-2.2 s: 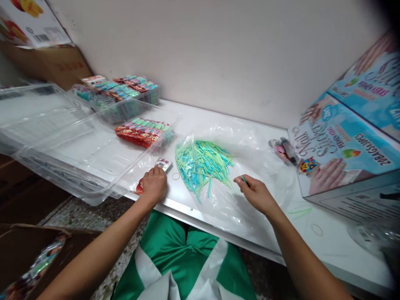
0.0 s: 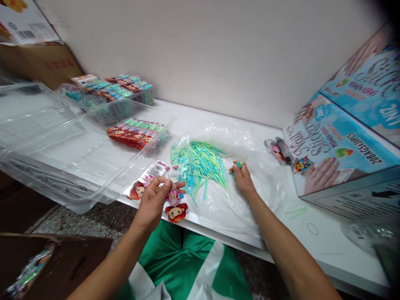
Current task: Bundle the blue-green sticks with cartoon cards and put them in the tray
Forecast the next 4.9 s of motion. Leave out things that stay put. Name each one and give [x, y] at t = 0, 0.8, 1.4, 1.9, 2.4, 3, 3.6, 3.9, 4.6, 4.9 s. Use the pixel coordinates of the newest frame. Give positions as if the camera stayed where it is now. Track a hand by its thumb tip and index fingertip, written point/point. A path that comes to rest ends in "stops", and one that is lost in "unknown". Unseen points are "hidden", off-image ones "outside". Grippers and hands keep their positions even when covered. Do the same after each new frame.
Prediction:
cartoon girl card packet: [176, 200] [187, 202] [184, 213] [182, 219] [185, 204] [195, 208] [188, 227] [191, 225] [194, 233] [192, 233]
bunch of blue-green sticks: [238, 167] [215, 175] [204, 184] [203, 187] [201, 195] [198, 199] [195, 195] [198, 197] [201, 201] [201, 202]
left hand: [173, 181]/[169, 184] [191, 190]/[193, 190] [197, 195]/[198, 196] [199, 203]/[192, 207] [188, 200]/[192, 198] [197, 209]/[198, 212] [199, 204]/[202, 209] [199, 204]/[203, 210] [203, 207]/[208, 214] [203, 208]/[210, 214]
right hand: [236, 165]/[234, 163] [213, 178]/[208, 176] [203, 188]/[199, 190] [200, 192]/[206, 198] [204, 208]/[195, 188] [202, 210]/[187, 189] [201, 191]/[202, 195] [204, 195]/[206, 200] [207, 192]/[206, 196] [206, 193]/[206, 196]

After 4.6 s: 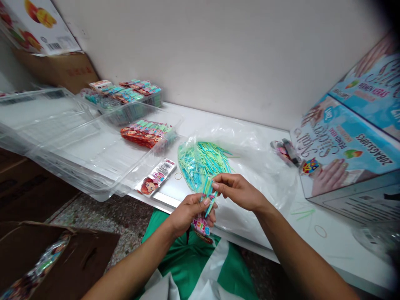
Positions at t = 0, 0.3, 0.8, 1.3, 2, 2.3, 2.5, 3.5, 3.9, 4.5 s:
cartoon girl card packet: [202, 220] [201, 220] [200, 220] [200, 222] [200, 222] [201, 215] [199, 206] [195, 188] [197, 191] [195, 187]
bunch of blue-green sticks: [209, 194] [208, 196] [207, 195] [208, 199] [207, 199] [206, 196] [205, 188] [198, 186] [199, 190] [197, 187]
left hand: [210, 200]/[215, 208] [211, 201]/[217, 207] [208, 200]/[216, 205] [209, 201]/[217, 207] [210, 203]/[217, 207] [209, 200]/[214, 202] [205, 194]/[210, 196] [201, 198]/[204, 191] [202, 200]/[205, 197] [200, 197]/[201, 192]
right hand: [214, 186]/[213, 190] [213, 187]/[213, 190] [213, 185]/[211, 189] [212, 189]/[211, 189] [211, 190]/[211, 192] [211, 188]/[209, 183] [212, 189]/[209, 175] [213, 182]/[212, 159] [211, 181]/[205, 175] [211, 180]/[206, 166]

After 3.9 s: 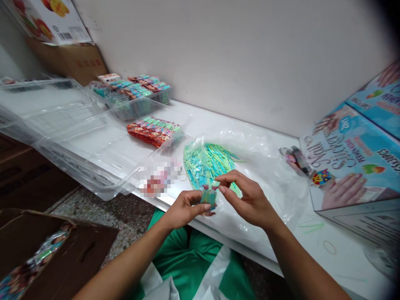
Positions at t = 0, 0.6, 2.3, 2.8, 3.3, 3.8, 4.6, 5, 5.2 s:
cartoon girl card packet: [208, 198] [207, 195] [162, 137] [153, 134] [153, 134] [153, 134] hidden hidden hidden
bunch of blue-green sticks: [209, 197] [208, 193] [167, 136] hidden hidden hidden hidden hidden hidden
cartoon girl card packet: [162, 179] [162, 179] [162, 179] [162, 179] [165, 175] [178, 192] [186, 197] [192, 199] [197, 195]
bunch of blue-green sticks: hidden hidden hidden hidden hidden hidden [244, 171] [254, 176] [250, 176]
left hand: [211, 207]/[213, 204] [210, 205]/[210, 198] [158, 145]/[156, 146] [178, 178]/[175, 171] [175, 175]/[173, 176] [180, 172]/[176, 176] [187, 179]/[185, 183] [193, 180]/[188, 182] [196, 181]/[191, 182]
right hand: [223, 189]/[217, 182] [223, 188]/[219, 173] [242, 186]/[237, 180] [234, 190]/[228, 187] [245, 191]/[240, 190] [230, 179]/[235, 177] [243, 172]/[244, 176] [253, 172]/[250, 173] [248, 175]/[247, 171]

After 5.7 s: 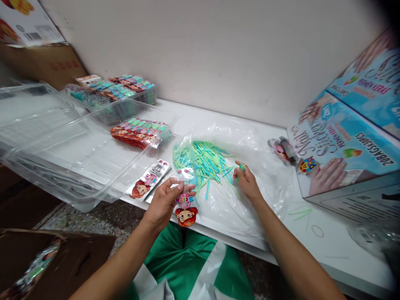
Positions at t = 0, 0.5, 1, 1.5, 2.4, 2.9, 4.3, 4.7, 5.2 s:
cartoon girl card packet: [186, 201] [188, 201] [193, 203] [188, 209] [189, 201] [200, 205] [195, 218] stops
bunch of blue-green sticks: [240, 171] [241, 173] [213, 184] [210, 186] [203, 196] [203, 200] [199, 195] [201, 195] [202, 197]
left hand: [185, 185]/[182, 184] [191, 192]/[193, 188] [202, 193]/[204, 191] [201, 196]/[200, 201] [196, 201]/[200, 200] [200, 209]/[201, 205] [202, 199]/[205, 204] [203, 200]/[205, 208] [204, 201]/[206, 209]
right hand: [238, 169]/[235, 164] [239, 171]/[236, 173] [211, 188]/[212, 194] [209, 192]/[208, 196] [206, 206]/[198, 195] unknown

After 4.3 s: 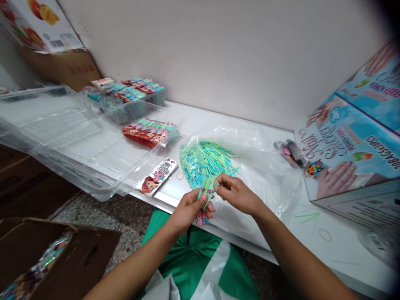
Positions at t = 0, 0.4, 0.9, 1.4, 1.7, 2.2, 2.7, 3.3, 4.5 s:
bunch of blue-green sticks: [207, 191] [208, 191] [209, 193] [212, 196] [211, 198] [211, 200] [212, 201] [214, 202] [211, 199]
left hand: [209, 194]/[212, 200] [210, 195]/[212, 204] [212, 196]/[213, 204] [213, 197]/[216, 205] [213, 199]/[217, 206] [214, 199]/[219, 205] [213, 200]/[218, 207] [214, 202]/[218, 207] [215, 202]/[215, 211]

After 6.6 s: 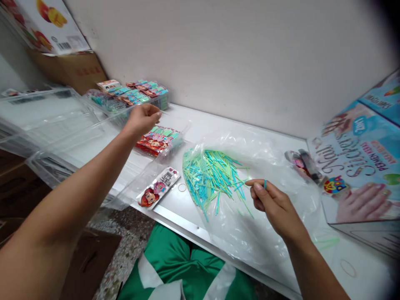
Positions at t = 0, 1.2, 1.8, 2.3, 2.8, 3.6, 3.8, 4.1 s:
cartoon girl card packet: [159, 187] [158, 187] [159, 186] [161, 210] [178, 227] [202, 268] [200, 254] [198, 251]
bunch of blue-green sticks: hidden hidden hidden [231, 172] [244, 174] [250, 180] [246, 187] [241, 191]
right hand: [255, 187]/[247, 185] [250, 184]/[252, 189] [239, 182]/[243, 189] [227, 175]/[231, 176] [241, 171]/[240, 176] [247, 184]/[251, 188] [244, 191]/[248, 195] [242, 195]/[248, 197]

